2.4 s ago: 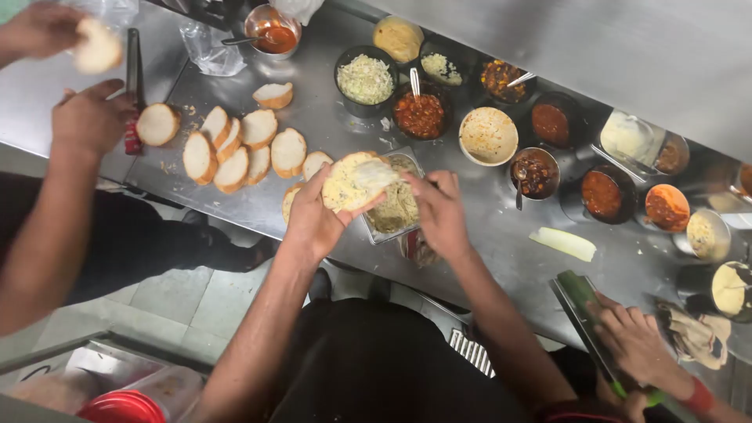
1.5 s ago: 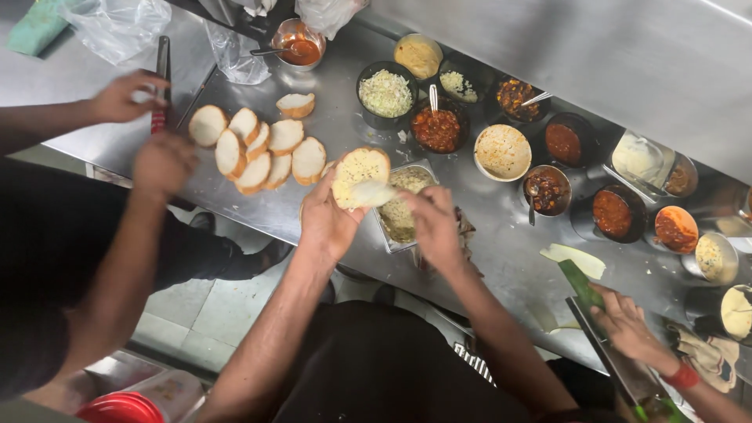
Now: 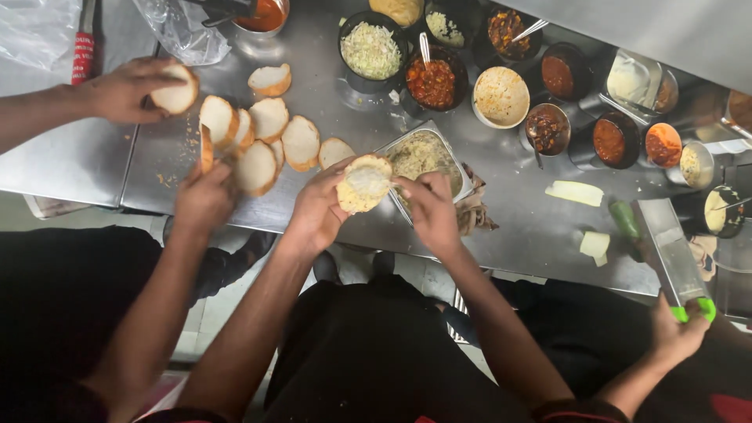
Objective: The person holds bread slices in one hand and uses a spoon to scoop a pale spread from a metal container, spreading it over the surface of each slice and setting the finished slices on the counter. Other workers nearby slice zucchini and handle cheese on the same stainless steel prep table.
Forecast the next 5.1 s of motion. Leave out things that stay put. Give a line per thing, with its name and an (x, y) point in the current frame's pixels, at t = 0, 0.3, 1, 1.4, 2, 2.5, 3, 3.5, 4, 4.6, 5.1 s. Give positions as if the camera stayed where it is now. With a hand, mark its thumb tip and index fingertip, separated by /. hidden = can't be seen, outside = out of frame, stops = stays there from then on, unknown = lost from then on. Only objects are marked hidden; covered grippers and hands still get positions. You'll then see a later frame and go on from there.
metal spoon: (383, 183) (395, 179) (448, 166) (429, 196) (427, 203) (418, 205) (447, 182) (477, 181) (458, 187) (444, 144) (452, 164)
bread slice: (364, 183) (375, 192) (340, 100) stops
bread slice: (336, 154) (336, 154) (336, 154) (360, 167) (353, 150) (375, 182) (444, 188) (456, 202) (449, 196) (421, 168) (460, 172)
left hand: (340, 170)/(362, 159) (351, 177)/(366, 169) (316, 116)/(328, 109) (351, 182)/(343, 142) (340, 149)/(339, 142) (364, 177)/(362, 169) (402, 170)/(417, 167) (413, 176)/(429, 178) (413, 180)/(423, 175) (397, 158)/(401, 148) (416, 161)/(431, 147)
right hand: (414, 190)/(405, 174) (431, 187)/(420, 170) (471, 179)/(465, 168) (450, 211)/(447, 200) (448, 214)/(446, 213) (440, 214)/(441, 218) (466, 196)/(461, 185) (493, 191)/(488, 181) (482, 195)/(472, 184) (464, 160)/(458, 151) (474, 175)/(470, 165)

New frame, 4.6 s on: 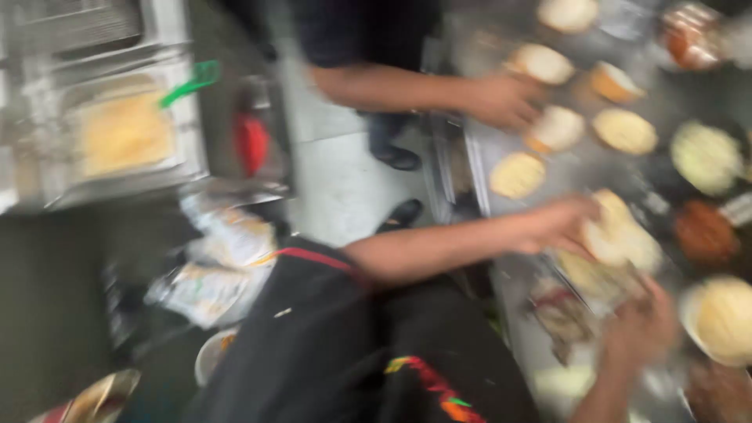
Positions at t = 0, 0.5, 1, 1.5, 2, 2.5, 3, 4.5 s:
metal spoon: (635, 264) (626, 273) (666, 300) (653, 290) (631, 285) (568, 282) (583, 280) (619, 275)
bread slice: (613, 229) (629, 246) (629, 256) (624, 266) (609, 253) (559, 212) (547, 229) (586, 252)
left hand: (596, 213)/(606, 216) (620, 218)/(642, 232) (623, 220)/(637, 245) (630, 225)/(643, 263) (610, 219)/(629, 248) (557, 184)/(575, 203) (539, 205)/(560, 218) (597, 226)/(601, 244)
right hand: (629, 295)/(637, 284) (629, 302)/(637, 293) (664, 332)/(671, 322) (654, 316)/(665, 304) (633, 312)/(645, 303) (577, 301)/(577, 296) (595, 311)/(587, 312) (621, 303)/(631, 292)

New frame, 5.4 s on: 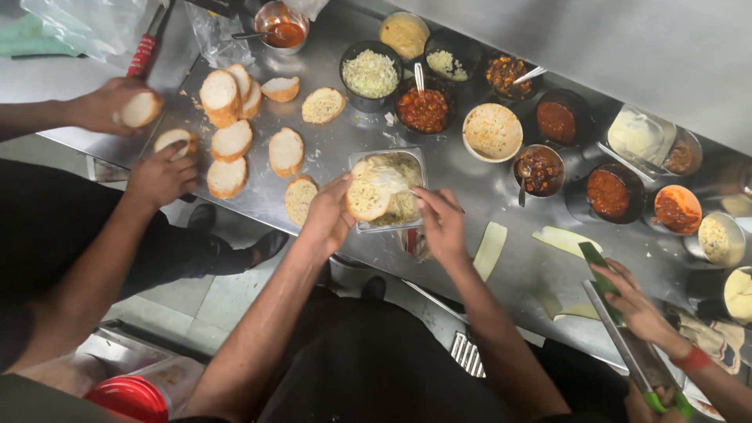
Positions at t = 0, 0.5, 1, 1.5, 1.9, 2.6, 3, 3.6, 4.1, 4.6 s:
metal spoon: (402, 186) (417, 194) (397, 197) (410, 178) (395, 177) (402, 178) (405, 185) (413, 200) (426, 198) (400, 200)
bread slice: (370, 190) (368, 183) (372, 174) (361, 196) (347, 203) (354, 199) (373, 188) (360, 160) (323, 169) (325, 166)
left hand: (347, 175)/(366, 174) (346, 173)/(364, 168) (344, 172)/(361, 161) (339, 179)/(357, 179) (328, 178)/(345, 182) (331, 180)/(352, 183) (339, 161)/(370, 159) (320, 146)/(340, 139) (288, 156)/(310, 149) (295, 141)/(297, 142)
right hand: (419, 203)/(415, 187) (435, 210)/(431, 196) (417, 213)/(414, 199) (430, 191)/(427, 179) (415, 194)/(413, 181) (419, 198)/(418, 184) (417, 200)/(413, 188) (434, 218)/(429, 204) (446, 220)/(442, 206) (413, 219)/(413, 206)

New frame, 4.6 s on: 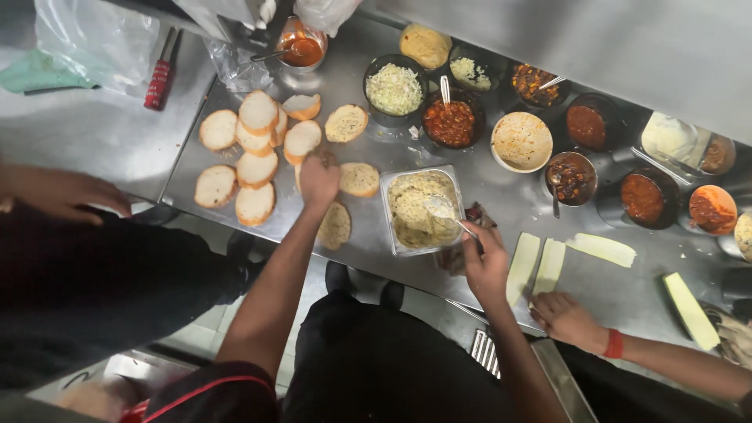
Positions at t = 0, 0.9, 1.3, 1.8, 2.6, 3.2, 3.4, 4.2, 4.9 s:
metal spoon: (451, 216) (463, 238) (455, 224) (460, 226) (456, 226) (456, 227) (442, 219) (457, 213) (456, 202)
bread slice: (302, 141) (342, 166) (400, 212) (430, 236) (429, 229) (379, 205) (372, 210) (419, 220) (391, 189)
left hand: (333, 156)/(333, 156) (335, 150)/(338, 143) (380, 195)/(394, 192) (411, 209)/(421, 208) (410, 207)/(422, 204) (357, 189)/(372, 184) (350, 195)/(364, 191) (394, 200)/(410, 198) (370, 172)/(390, 169)
right hand: (465, 235)/(464, 222) (463, 257)/(463, 259) (473, 249)/(465, 253) (488, 240)/(481, 231) (479, 242)/(474, 234) (471, 244)/(472, 238) (455, 228)/(455, 223) (477, 228)/(472, 215) (473, 215)/(470, 204)

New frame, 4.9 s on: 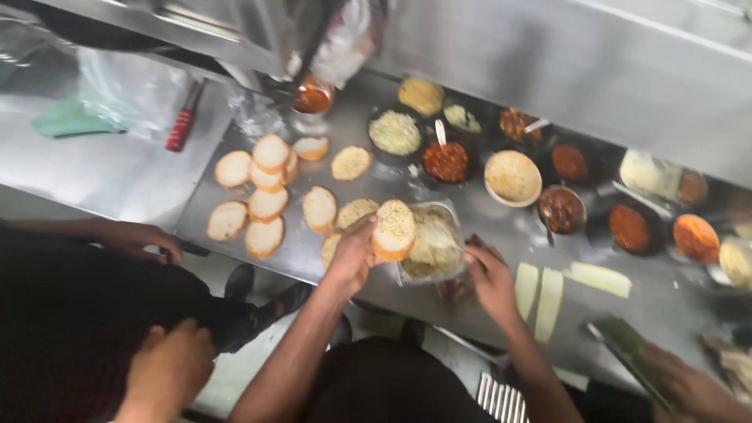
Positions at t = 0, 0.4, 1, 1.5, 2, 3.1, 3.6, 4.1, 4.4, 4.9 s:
metal spoon: (449, 243) (434, 243) (434, 249) (447, 237) (431, 230) (434, 212) (395, 224) (391, 205) (377, 214) (391, 227)
bread slice: (394, 230) (386, 237) (374, 220) (383, 216) (405, 236) (376, 200) (368, 205) (357, 218) (353, 210) (373, 202)
left hand: (375, 216)/(392, 214) (368, 222)/(384, 221) (354, 214)/(369, 205) (350, 212)/(371, 202) (372, 206)/(407, 210) (344, 188)/(376, 175) (333, 202)/(358, 181) (332, 208)/(365, 187) (328, 194)/(352, 175) (343, 186)/(367, 166)
right hand: (464, 254)/(461, 245) (453, 260)/(452, 251) (448, 263)/(449, 255) (450, 262)/(445, 254) (440, 250)/(435, 242) (451, 230)/(447, 225) (415, 241)/(415, 235) (400, 226)/(393, 224) (394, 230)/(392, 229) (410, 240)/(410, 237)

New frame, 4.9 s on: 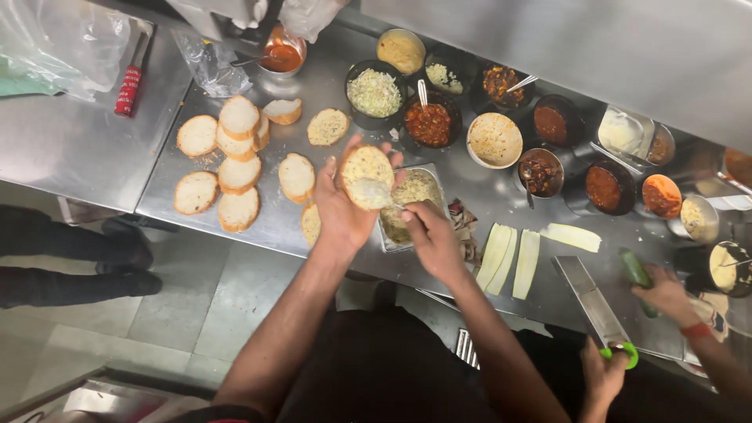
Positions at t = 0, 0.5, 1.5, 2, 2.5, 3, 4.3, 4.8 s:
metal spoon: (387, 202) (428, 211) (431, 206) (427, 223) (422, 229) (434, 211) (429, 217) (451, 212)
bread slice: (368, 177) (377, 193) (289, 134) (296, 160) stops
bread slice: (296, 177) (296, 177) (296, 177) (302, 170) (294, 188) (429, 207) (427, 200) (428, 191)
left hand: (333, 161)/(359, 137) (346, 180)/(361, 164) (290, 160)/(278, 159) (313, 184)/(278, 178) (289, 189)/(284, 182) (386, 199)/(398, 193) (397, 185)/(414, 180) (390, 173)/(410, 168)
right hand: (407, 216)/(407, 212) (445, 221)/(443, 219) (438, 223)/(441, 225) (428, 235)/(428, 235) (441, 244)/(432, 257) (451, 226)/(449, 221) (451, 221)/(456, 241) (467, 220)/(468, 241)

